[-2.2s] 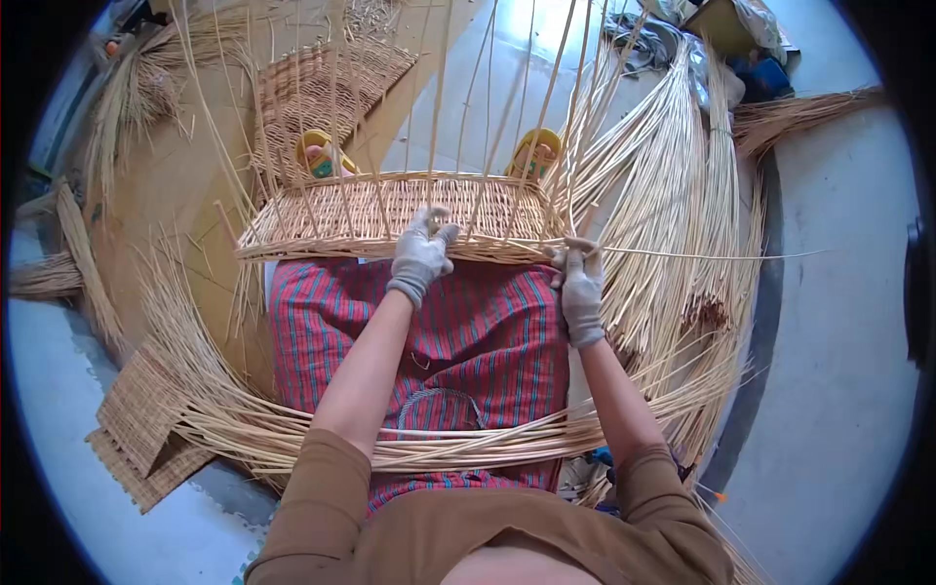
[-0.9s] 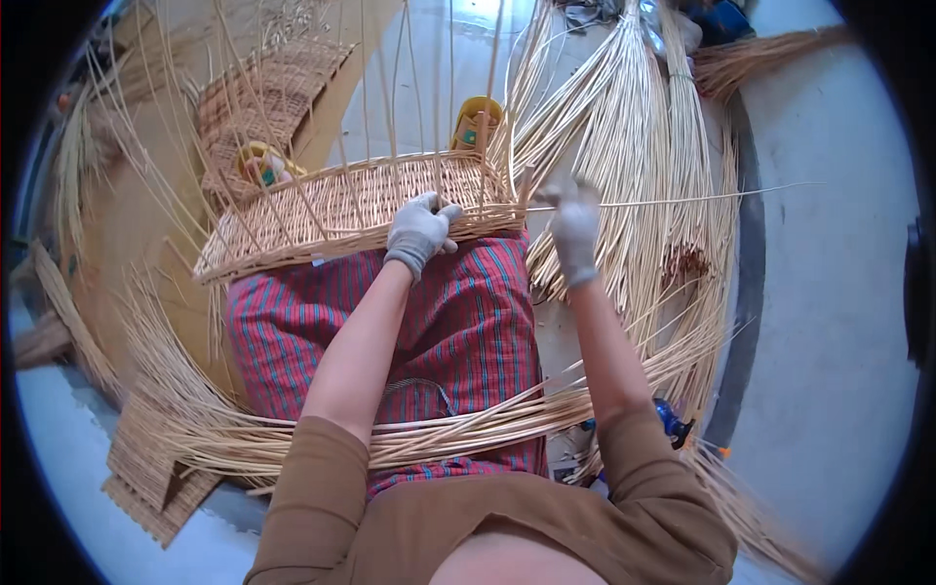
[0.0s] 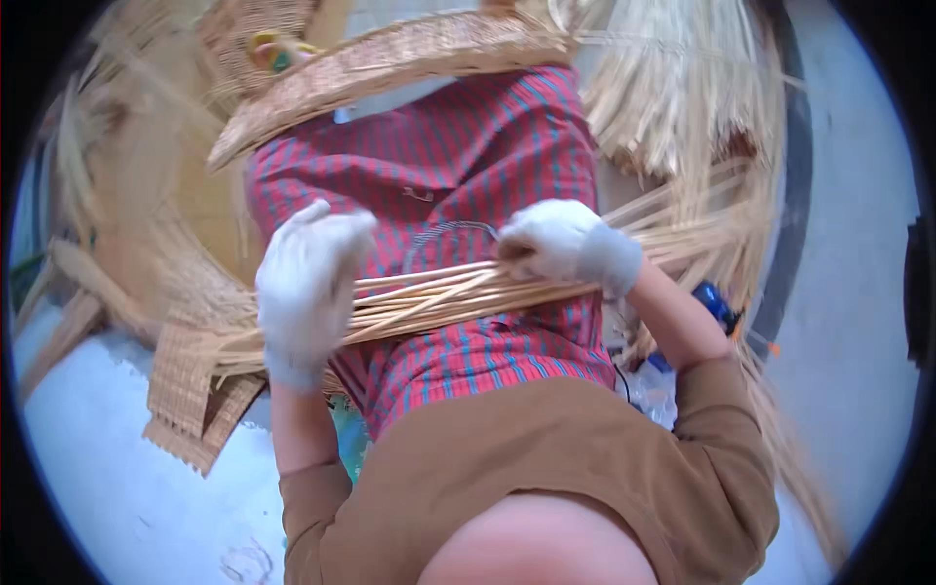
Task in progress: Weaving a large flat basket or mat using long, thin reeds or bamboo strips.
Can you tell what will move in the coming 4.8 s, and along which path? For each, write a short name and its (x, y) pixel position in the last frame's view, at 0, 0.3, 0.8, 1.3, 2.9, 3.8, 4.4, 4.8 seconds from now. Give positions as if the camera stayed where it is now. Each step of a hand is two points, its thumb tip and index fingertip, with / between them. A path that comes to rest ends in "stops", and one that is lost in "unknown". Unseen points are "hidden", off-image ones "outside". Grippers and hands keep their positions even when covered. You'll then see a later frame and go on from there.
woven wicker basket with upright stakes: (392, 61) (392, 61) (402, 59) (378, 66) (377, 68) (368, 74) (379, 72) (395, 70)
long thin reed: (505, 263) (505, 158) (562, 25) (510, 41) (490, 46) (524, 28) (566, 24) (619, 35)
left hand: (348, 258)/(347, 235) (285, 243)/(280, 222) (288, 102)/(287, 85) (311, 124)/(304, 75) (337, 113)/(332, 84) (364, 68)/(337, 47) (387, 56)/(369, 58) (394, 43)/(378, 36)
right hand: (515, 273)/(507, 256) (544, 156)/(547, 146) (555, 12)/(550, 4) (515, 34)/(515, 39) (331, 123)/(336, 127) (490, 33)/(491, 35) (507, 29)/(506, 24) (561, 26)/(563, 23)

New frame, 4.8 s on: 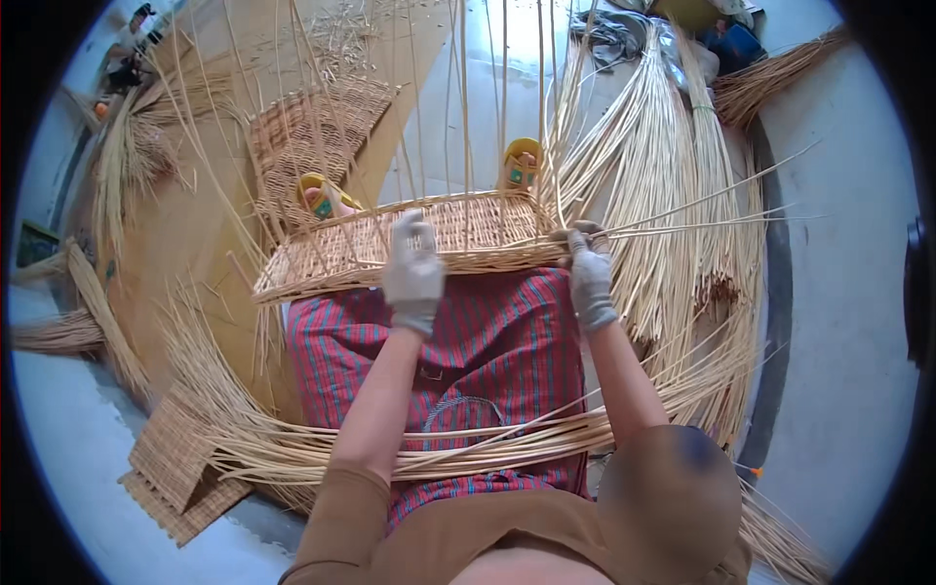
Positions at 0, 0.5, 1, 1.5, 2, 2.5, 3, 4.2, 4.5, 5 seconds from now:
woven wicker basket with upright stakes: (417, 241) (398, 245) (389, 242) (391, 250) (402, 240) (402, 240) (410, 241) (408, 238) (401, 241) (409, 241)
long thin reed: (607, 231) (454, 104) (591, 218) (576, 230) hidden hidden hidden hidden hidden hidden
long thin reed: hidden hidden hidden hidden (496, 395) (492, 279) (476, 269) (499, 245) (505, 255) (564, 235)
left hand: (428, 233)/(415, 222) (463, 237)/(465, 248) (472, 210)/(441, 210) (514, 258)/(537, 227) (432, 361)/(439, 332) (345, 316)/(338, 295) (321, 288)/(311, 256) (385, 249)/(383, 256) (390, 244)/(378, 264) (391, 242)/(386, 230)
right hand: (561, 226)/(563, 222) (484, 157)/(486, 102) (560, 225)/(557, 223) (581, 189)/(602, 163) (505, 387)/(504, 381) (486, 281)/(490, 272) (452, 259)/(465, 263) (493, 233)/(491, 223) (480, 248)/(478, 246) (562, 228)/(569, 221)

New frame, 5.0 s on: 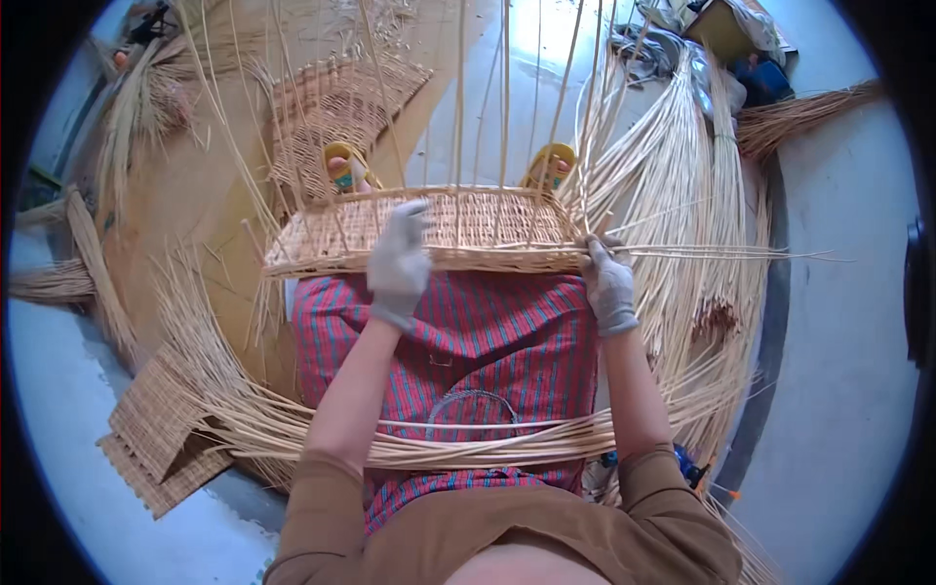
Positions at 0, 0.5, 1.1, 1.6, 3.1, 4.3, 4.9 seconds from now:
woven wicker basket with upright stakes: (431, 230) (422, 228) (418, 233) (411, 233) (442, 227) (443, 232) (436, 234)
long thin reed: (592, 247) (582, 184) (612, 245) (596, 249) hidden hidden hidden
long thin reed: hidden hidden hidden hidden (525, 260) (496, 203) (535, 235)
left hand: (426, 228)/(422, 216) (469, 235)/(454, 241) (526, 236)/(518, 232) (541, 239)/(527, 247) (334, 218)/(367, 182) (391, 243)/(386, 243) (402, 235)/(382, 245)
right hand: (592, 240)/(599, 235) (568, 193)/(573, 173) (618, 234)/(625, 232) (613, 247)/(610, 247) (545, 262)/(546, 259) (477, 204)/(496, 173) (490, 240)/(487, 237)

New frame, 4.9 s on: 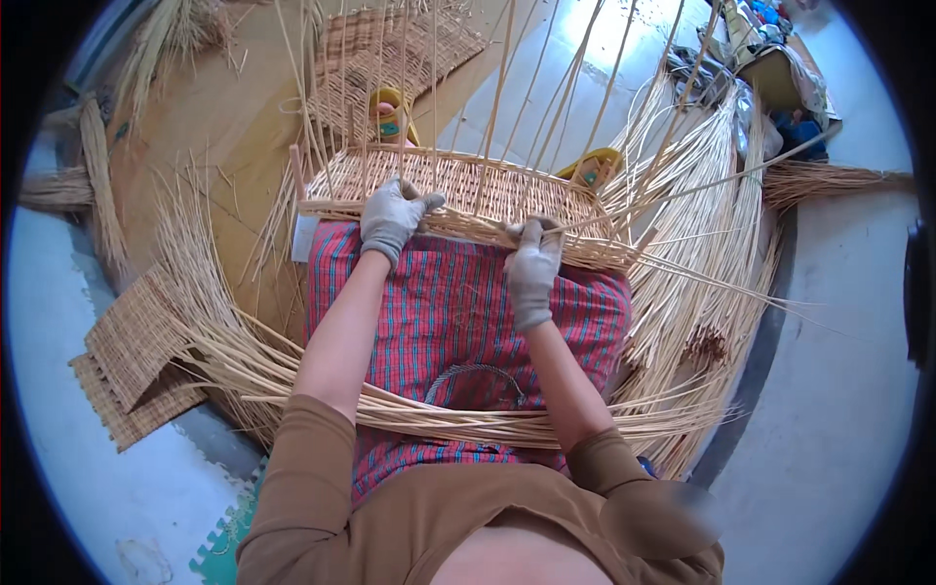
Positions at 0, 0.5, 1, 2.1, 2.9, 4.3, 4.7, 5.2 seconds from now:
woven wicker basket with upright stakes: (465, 200) (468, 193) (479, 196) (497, 201) (522, 210) (502, 205) (494, 208) (461, 208)
long thin reed: (578, 225) (589, 239) (604, 234) (642, 261) (626, 250) hidden hidden hidden
long thin reed: hidden hidden hidden (523, 420) (523, 420) (523, 420) (493, 330) (551, 235)
left hand: (444, 193)/(420, 199) (482, 210)/(478, 198) (508, 210)/(492, 199) (571, 220)/(573, 199) (611, 263)/(638, 231) (499, 383)/(513, 346) (451, 346)/(444, 339) (357, 215)/(355, 214)
right hand: (533, 219)/(530, 216) (579, 231)/(583, 231) (603, 224)/(603, 216) (663, 264)/(663, 262) (655, 234)/(655, 233) (634, 237)/(645, 245) (516, 376)/(496, 383) (604, 250)/(603, 243)

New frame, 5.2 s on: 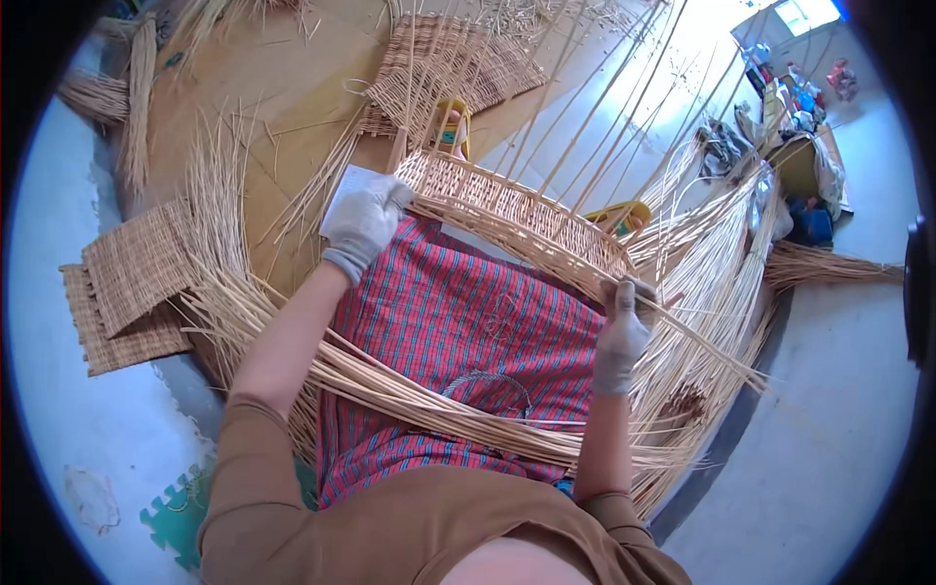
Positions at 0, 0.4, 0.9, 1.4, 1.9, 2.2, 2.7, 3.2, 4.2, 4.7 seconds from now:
long thin reed: (578, 268) (566, 280) (555, 204) (582, 263) (611, 277) (577, 158) (569, 148) (562, 114) (587, 185) (612, 282)
left hand: (418, 204)/(413, 203) (473, 199)/(454, 190) (465, 203)/(454, 209) (482, 214)/(459, 218) (473, 194)/(467, 181) (521, 236)/(506, 241) (518, 236)/(507, 238) (519, 219)/(493, 222) (513, 227)/(494, 230) (555, 244)/(550, 231)
right hand: (628, 286)/(628, 281) (580, 284)/(580, 282) (550, 137)/(574, 106) (555, 250)/(559, 245) (607, 265)/(609, 263) (583, 191)/(601, 166) (580, 170)/(588, 133) (581, 117)/(573, 67) (625, 179)/(636, 151) (636, 294)/(641, 292)

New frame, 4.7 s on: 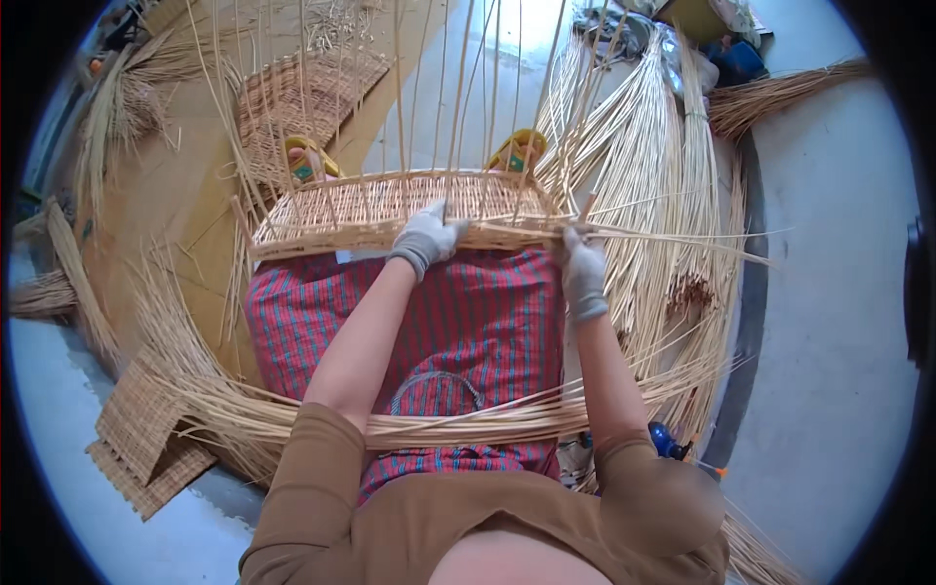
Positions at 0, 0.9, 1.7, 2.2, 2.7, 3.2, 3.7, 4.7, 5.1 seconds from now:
woven wicker basket with upright stakes: (409, 212) (422, 221) (425, 218) (410, 217) (410, 217) (421, 218) (420, 213) (430, 207) (419, 209)
long thin reed: (548, 224) (579, 233) hidden hidden hidden hidden hidden hidden hidden
long thin reed: hidden hidden hidden (388, 356) (434, 258) (444, 256) (445, 265) (466, 237) (400, 146)
left hand: (454, 219)/(447, 210) (528, 224)/(524, 220) (518, 286)/(517, 236) (385, 377)/(381, 366) (312, 279)/(320, 278) (293, 249)/(299, 233) (284, 243)/(285, 227) (318, 221)/(318, 222) (337, 224)/(334, 226)
right hand: (566, 226)/(571, 222) (622, 228)/(631, 225) (558, 208)/(565, 210) (403, 403)/(387, 385) (451, 252)/(454, 249) (488, 264)/(493, 263) (461, 269)/(467, 265) (472, 239)/(481, 233) (398, 144)/(391, 120)

